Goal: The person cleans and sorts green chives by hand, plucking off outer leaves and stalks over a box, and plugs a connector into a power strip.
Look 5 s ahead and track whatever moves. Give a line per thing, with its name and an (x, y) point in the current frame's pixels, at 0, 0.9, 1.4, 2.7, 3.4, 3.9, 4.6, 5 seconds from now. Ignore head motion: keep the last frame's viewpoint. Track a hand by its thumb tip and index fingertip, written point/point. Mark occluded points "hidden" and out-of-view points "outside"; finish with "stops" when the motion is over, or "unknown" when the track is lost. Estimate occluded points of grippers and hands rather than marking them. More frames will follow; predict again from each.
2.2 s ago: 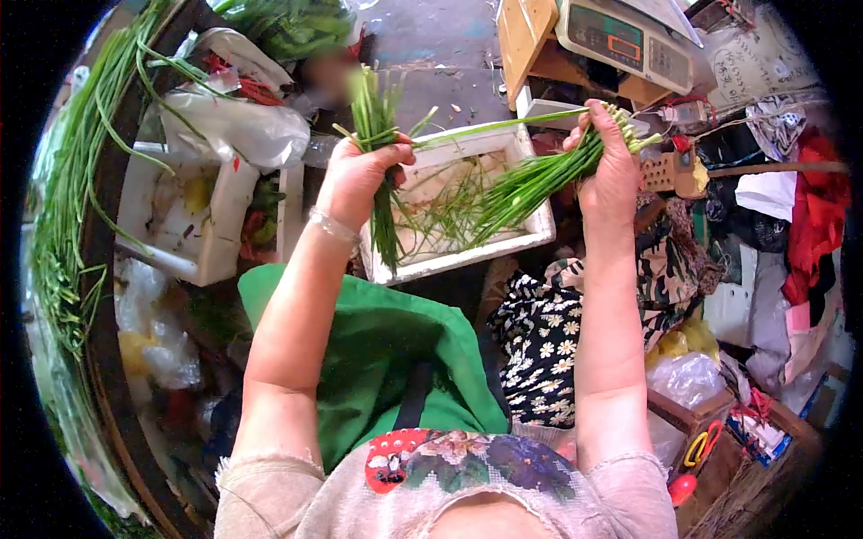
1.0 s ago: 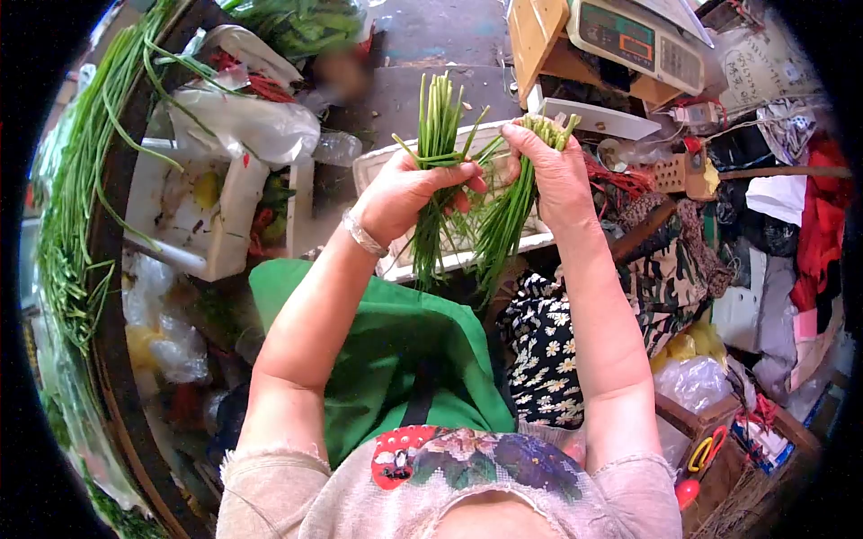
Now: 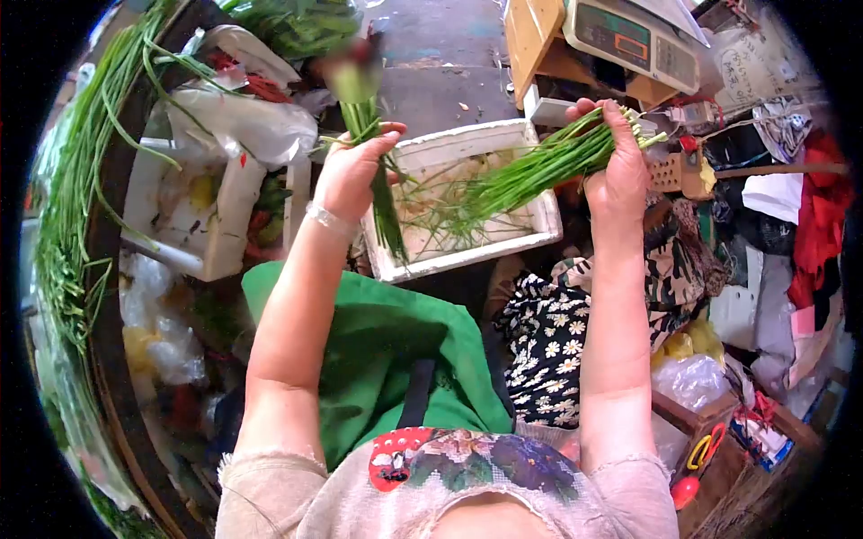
bunch of green chives: (371, 159) (412, 166) (373, 151) (434, 178) (408, 174) (422, 170) (393, 158) (439, 179)
bunch of green chives: (553, 164) (548, 177) (567, 171) (515, 196) (542, 173) (501, 203) (543, 176) (504, 203)
left hand: (394, 134)/(401, 128) (452, 155)/(444, 148) (399, 128)/(400, 131) (461, 161)/(474, 164) (440, 156)/(439, 154) (455, 161)/(455, 159) (423, 141)/(426, 140) (473, 178)/(477, 178)
right hand: (614, 103)/(605, 102) (579, 102)/(575, 102) (600, 103)/(596, 101) (494, 133)/(496, 131) (577, 101)/(573, 106) (471, 143)/(471, 141) (590, 99)/(581, 104) (480, 140)/(478, 135)

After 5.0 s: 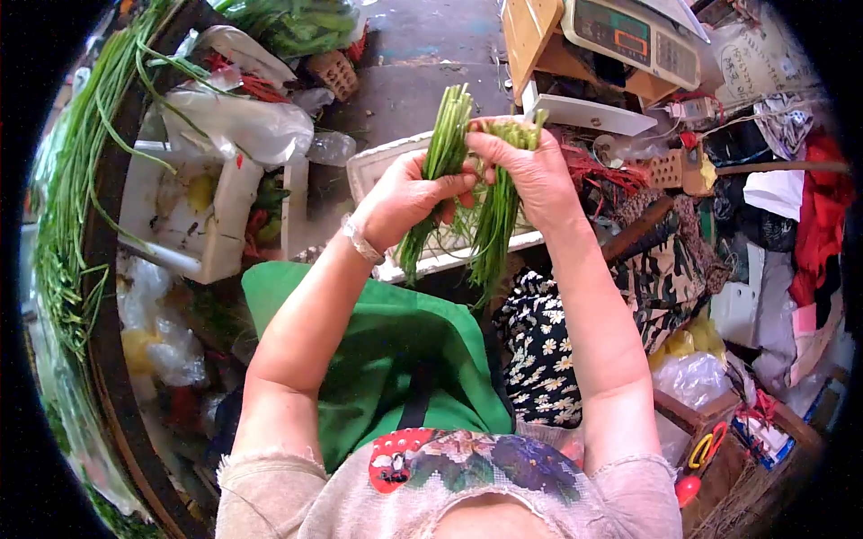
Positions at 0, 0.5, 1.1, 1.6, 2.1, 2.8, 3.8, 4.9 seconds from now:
bunch of green chives: (436, 178) (413, 169) (395, 156) (334, 145) (427, 160) (399, 152) (388, 161) (412, 174)
bunch of green chives: (502, 202) (517, 186) (531, 176) (571, 162) (503, 191) (521, 191) (536, 174) (523, 184)
left hand: (470, 177)/(474, 177) (448, 152)/(449, 148) (431, 142)/(428, 137) (361, 121)/(357, 112) (460, 158)/(462, 152) (445, 152)/(440, 147) (421, 145)/(427, 139) (450, 160)/(453, 157)
right hand: (476, 138)/(475, 133) (517, 115)/(516, 122) (561, 102)/(555, 107) (623, 102)/(622, 102) (488, 131)/(487, 129) (510, 138)/(506, 136) (574, 104)/(567, 100) (535, 111)/(531, 111)

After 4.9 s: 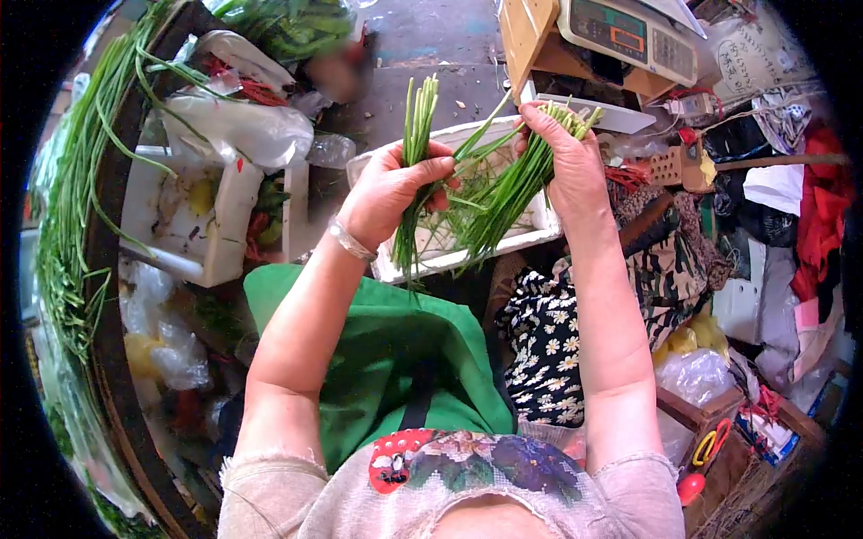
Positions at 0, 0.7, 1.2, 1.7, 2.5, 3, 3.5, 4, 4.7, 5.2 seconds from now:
bunch of green chives: (411, 175) (331, 152) (354, 131) (421, 172) (420, 166) (400, 155) (393, 161) (429, 182) (404, 160) (407, 158)
bunch of green chives: (522, 183) (556, 159) (546, 171) (510, 190) (508, 194) (515, 198) (514, 198) (509, 197) (545, 175) (520, 183)
left hand: (448, 160)/(451, 157) (356, 117)/(361, 117) (375, 121)/(384, 111) (464, 173)/(469, 167) (462, 159)/(458, 158) (435, 136)/(436, 136) (436, 148)/(433, 132) (460, 166)/(474, 168) (434, 142)/(440, 145) (443, 144)/(448, 144)
right hand: (532, 110)/(528, 110) (638, 102)/(631, 96) (548, 111)/(539, 106) (494, 157)/(483, 148) (478, 178)/(476, 167) (482, 170)/(479, 166) (493, 152)/(492, 155) (498, 132)/(498, 131) (581, 101)/(582, 107) (515, 115)/(518, 117)

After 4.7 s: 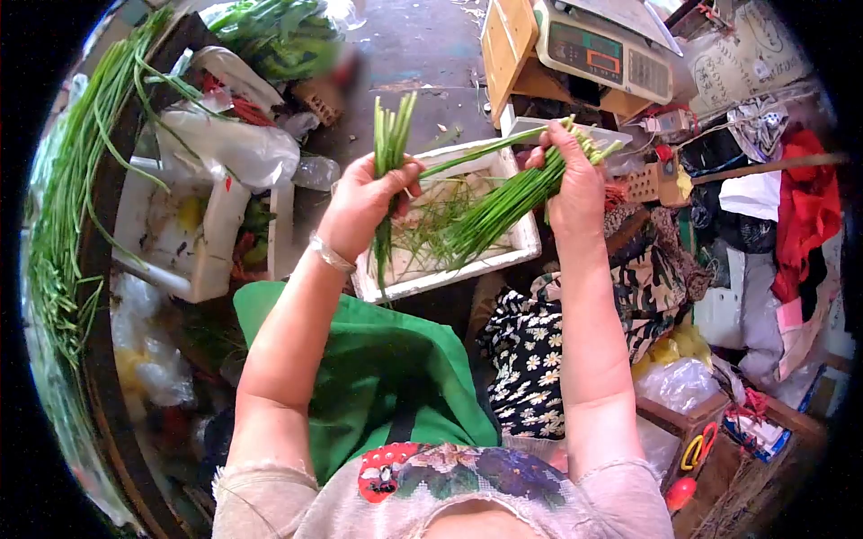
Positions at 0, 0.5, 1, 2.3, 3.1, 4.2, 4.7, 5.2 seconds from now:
bunch of green chives: (387, 183) (389, 182) (383, 164) (367, 168) (370, 172) (329, 160) (390, 190) (423, 202)
bunch of green chives: (519, 197) (496, 205) (485, 221) (522, 194) (511, 188) (533, 187) (504, 193) (481, 221)
left hand: (415, 167)/(421, 170) (424, 168)/(428, 169) (415, 164)/(411, 162) (396, 159)/(402, 158) (395, 158)/(408, 163) (354, 143)/(362, 136) (421, 175)/(430, 178) (451, 190)/(466, 200)
right hand: (554, 125)/(554, 131) (491, 140)/(494, 143) (456, 183)/(460, 173) (563, 125)/(560, 123) (562, 121)/(553, 122) (589, 125)/(592, 129) (537, 131)/(529, 129) (465, 164)/(466, 168)

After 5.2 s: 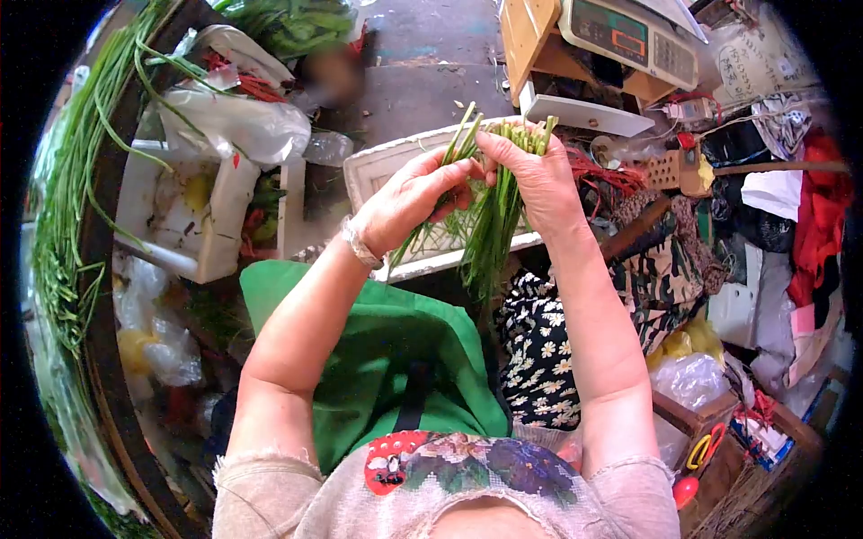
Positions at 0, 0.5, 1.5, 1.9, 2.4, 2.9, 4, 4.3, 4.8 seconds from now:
bunch of green chives: (440, 178) (423, 166) (413, 161) (442, 158) (413, 140) (397, 143) (362, 123) (388, 126) (430, 151)
bunch of green chives: (502, 199) (518, 187) (527, 175) (516, 178) (518, 195) (530, 202) (551, 168) (538, 172) (510, 189)
left hand: (470, 165)/(486, 176) (460, 156)/(466, 159) (442, 139)/(455, 146) (483, 170)/(484, 163) (449, 142)/(447, 144) (432, 153)/(426, 146) (384, 123)/(398, 126) (409, 126)/(423, 130) (463, 164)/(465, 166)
right hand: (485, 139)/(486, 142) (527, 115)/(523, 122) (572, 105)/(563, 103) (540, 111)/(528, 113) (516, 128)/(514, 124) (521, 139)/(520, 136) (622, 104)/(621, 106) (592, 102)/(590, 103) (514, 124)/(512, 127)

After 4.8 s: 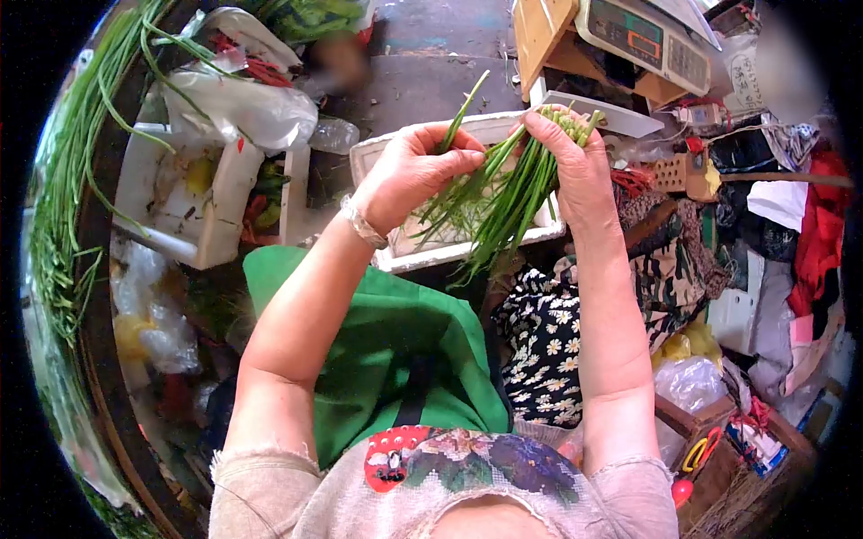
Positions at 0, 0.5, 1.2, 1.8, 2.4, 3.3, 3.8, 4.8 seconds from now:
bunch of green chives: (446, 140) (433, 126) (472, 148) hidden hidden hidden hidden hidden
bunch of green chives: (526, 183) (514, 201) (528, 198) (573, 172) (572, 168) (565, 167) (564, 169) (489, 192)
left hand: (480, 155)/(481, 157) (465, 132)/(461, 132) (481, 158)/(491, 164) (460, 176)/(467, 127) (428, 162)/(446, 137) (434, 167)/(454, 129) (449, 165)/(449, 114) (432, 149)/(526, 212)
right hand: (534, 118)/(530, 121) (495, 157)/(490, 157) (519, 127)/(515, 122) (641, 106)/(638, 110) (623, 103)/(614, 102) (583, 111)/(584, 109) (580, 115)/(580, 109) (424, 285)/(413, 266)

